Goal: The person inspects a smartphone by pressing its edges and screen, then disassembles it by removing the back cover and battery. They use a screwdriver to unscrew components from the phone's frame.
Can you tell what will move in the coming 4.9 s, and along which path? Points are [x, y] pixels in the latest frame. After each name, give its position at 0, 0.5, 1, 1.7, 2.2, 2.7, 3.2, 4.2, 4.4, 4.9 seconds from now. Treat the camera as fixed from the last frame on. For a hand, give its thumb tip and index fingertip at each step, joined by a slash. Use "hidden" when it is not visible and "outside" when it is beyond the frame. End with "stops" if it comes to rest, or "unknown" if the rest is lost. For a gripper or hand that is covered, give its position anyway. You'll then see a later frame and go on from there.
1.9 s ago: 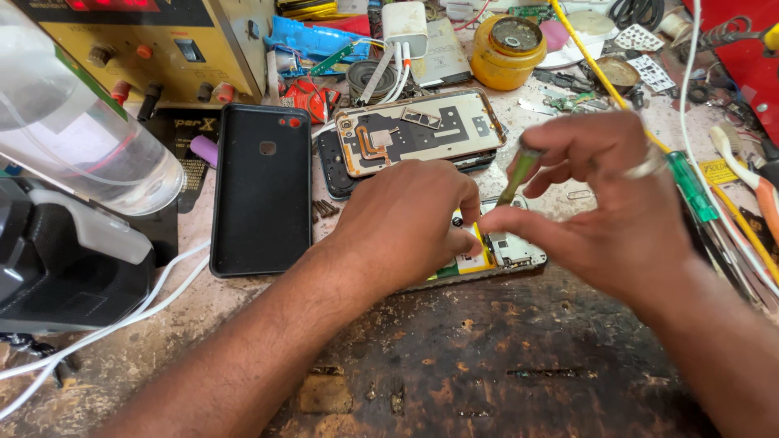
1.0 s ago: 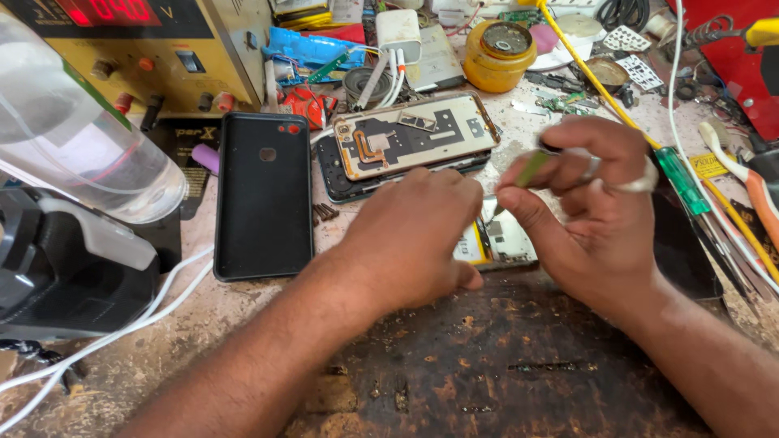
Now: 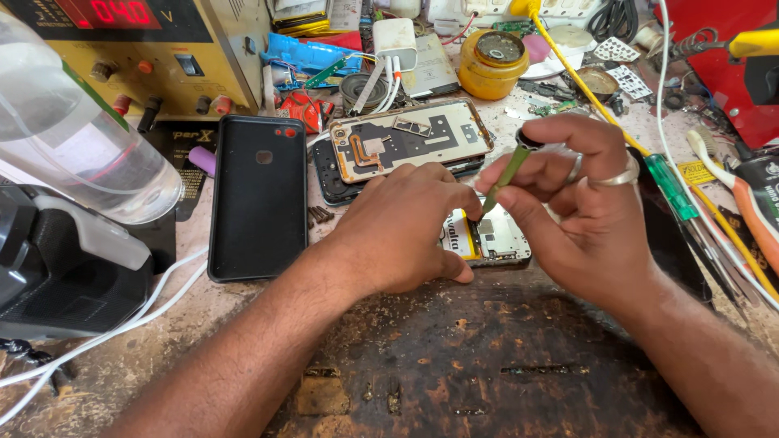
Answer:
green precision screwdriver: [508, 173] [536, 151] [519, 159] [562, 127] [551, 140] [523, 189] [537, 181] [526, 215] [531, 229] [534, 206]
left hand: [467, 286]/[480, 217] [486, 251]/[482, 204] [453, 211]/[460, 210] [465, 181]/[453, 179] [424, 136]/[433, 127] [468, 258]/[479, 234] [472, 283]/[463, 213] [472, 286]/[472, 214] [472, 291]/[482, 225] [478, 284]/[477, 209]
right hand: [496, 203]/[537, 128] [530, 173]/[591, 106] [512, 181]/[562, 114] [537, 148]/[620, 87] [535, 165]/[601, 91] [517, 222]/[551, 143] [531, 204]/[571, 123] [502, 247]/[560, 171] [516, 248]/[564, 175] [526, 224]/[565, 156]

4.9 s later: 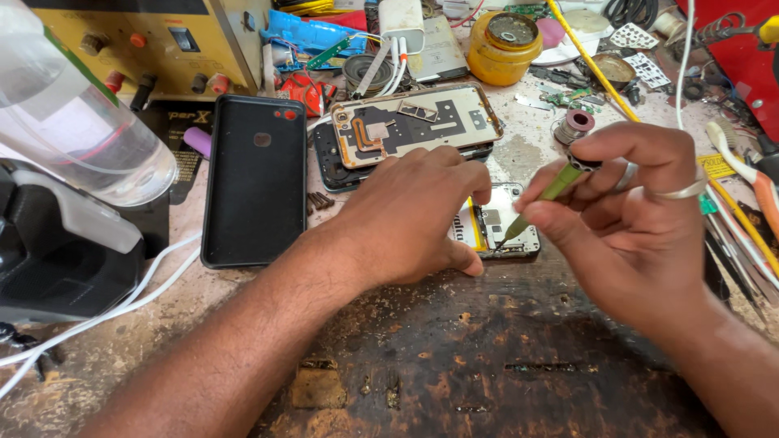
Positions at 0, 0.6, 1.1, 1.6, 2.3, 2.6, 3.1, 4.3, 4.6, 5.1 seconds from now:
green precision screwdriver: [545, 197] [534, 199] [541, 193] [594, 146] [603, 137] [604, 136] [573, 174] [572, 188] stops
left hand: [482, 277]/[484, 200] [477, 278]/[492, 249] [480, 278]/[490, 246] [485, 228]/[482, 223] [474, 256]/[484, 241] [467, 184]/[461, 170] [422, 138]/[417, 136] [503, 266]/[494, 223] [503, 268]/[493, 229] [500, 249]/[494, 230]
right hand: [536, 216]/[580, 144] [529, 225]/[570, 147] [540, 217]/[591, 144] [574, 167]/[664, 98] [586, 153]/[680, 89] [583, 153]/[680, 84] [555, 197]/[612, 112] [556, 219]/[607, 137] [549, 224]/[603, 138] [551, 226]/[612, 140]

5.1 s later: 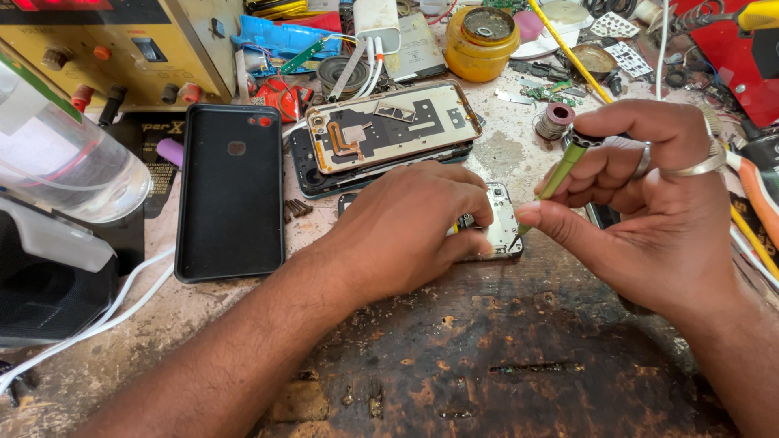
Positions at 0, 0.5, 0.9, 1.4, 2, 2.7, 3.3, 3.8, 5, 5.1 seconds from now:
green precision screwdriver: [553, 183] [556, 189] [556, 195] [554, 193] [554, 195] [555, 188] [592, 150] [568, 158] [540, 192] [555, 175]
opened smartphone with exposed battery: [450, 226] [455, 226] [453, 223] [429, 225] [429, 225] [426, 226] [404, 221] [418, 221] [442, 219] [442, 219]
left hand: [486, 246]/[479, 227] [479, 233]/[479, 227] [478, 248]/[474, 231] [474, 245]/[500, 238] [484, 259]/[501, 246] [500, 254]/[497, 246] [493, 241]/[495, 222] [394, 125]/[395, 127] [494, 269]/[483, 183] [493, 271]/[483, 188]
right hand: [535, 222]/[590, 132] [527, 220]/[598, 142] [529, 232]/[586, 153] [534, 225]/[579, 151] [553, 209]/[597, 145] [539, 217]/[592, 136] [566, 171]/[648, 77] [544, 185]/[607, 99] [527, 221]/[578, 147] [536, 208]/[591, 130]

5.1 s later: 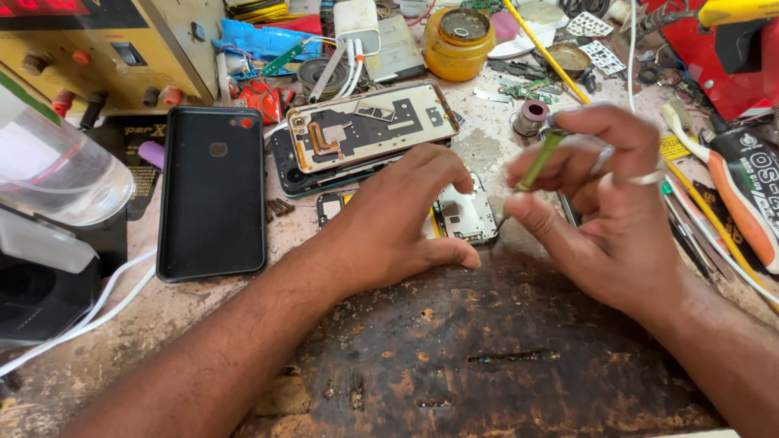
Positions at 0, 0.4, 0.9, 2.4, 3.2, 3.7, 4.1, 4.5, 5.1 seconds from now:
green precision screwdriver: [532, 172] [531, 194] [533, 197] [559, 153] [552, 151] [528, 172] [501, 187] [505, 167] [506, 178]
opened smartphone with exposed battery: [426, 218] [427, 230] [409, 227] [395, 228] [403, 230] stops
left hand: [476, 267]/[465, 187] [476, 284]/[476, 223] [475, 283]/[494, 250] [493, 257]/[486, 236] [391, 126]/[368, 113] [436, 180]/[436, 169] [467, 245]/[452, 222] [465, 244]/[451, 224] [460, 250]/[473, 232]
right hand: [516, 205]/[563, 128] [527, 212]/[567, 145] [535, 222]/[569, 152] [536, 180]/[605, 97] [532, 174]/[599, 94] [515, 192]/[581, 127] [496, 214]/[540, 142] [502, 188]/[531, 120] [497, 205]/[523, 132]

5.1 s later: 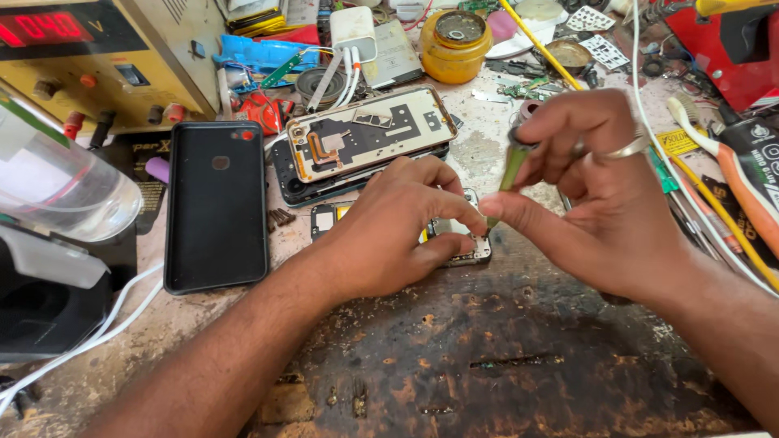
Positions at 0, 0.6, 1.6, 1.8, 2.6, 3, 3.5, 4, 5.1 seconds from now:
green precision screwdriver: [508, 179] [499, 183] [503, 152] [502, 156] [490, 154] [495, 157] [500, 154] [501, 153] [520, 113]
left hand: [464, 253]/[477, 234] [465, 252]/[478, 238] [450, 229]/[435, 211] [449, 229]/[436, 210] [465, 239]/[455, 209] [470, 240]/[466, 209] [471, 240]/[467, 209] [472, 239]/[467, 210] [476, 208]/[470, 199]
right hand: [500, 206]/[523, 132] [502, 221]/[525, 138] [503, 179]/[542, 105] [501, 179]/[540, 105] [502, 173]/[522, 108] [491, 176]/[522, 108] [495, 180]/[535, 100] [489, 186]/[527, 104] [495, 147]/[548, 63]

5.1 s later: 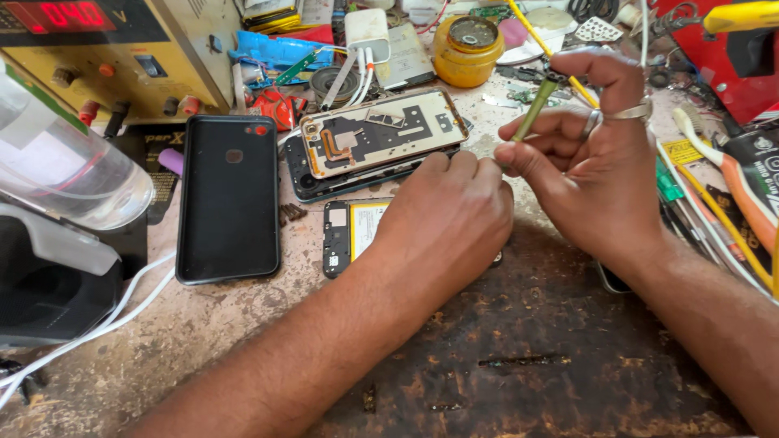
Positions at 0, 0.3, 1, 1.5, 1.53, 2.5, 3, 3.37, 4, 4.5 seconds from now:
green precision screwdriver: [529, 119] [531, 123] [520, 133] [511, 147] [507, 150] [518, 133] [505, 134] [525, 129] [512, 134] [519, 130]
left hand: [483, 211]/[477, 202] [465, 193]/[468, 183] [431, 159]/[425, 164] [478, 230]/[458, 210] [478, 230]/[458, 209] [480, 219]/[484, 186] [491, 212]/[481, 185] [496, 194]/[481, 187] [488, 196]/[474, 193] [490, 194]/[476, 190]
right hand: [504, 153]/[559, 72] [510, 149]/[564, 72] [500, 156]/[554, 74] [496, 169]/[542, 99] [497, 169]/[537, 99] [513, 153]/[551, 86] [503, 167]/[534, 90] [506, 155]/[550, 77] [508, 163]/[547, 82] [509, 156]/[554, 74]

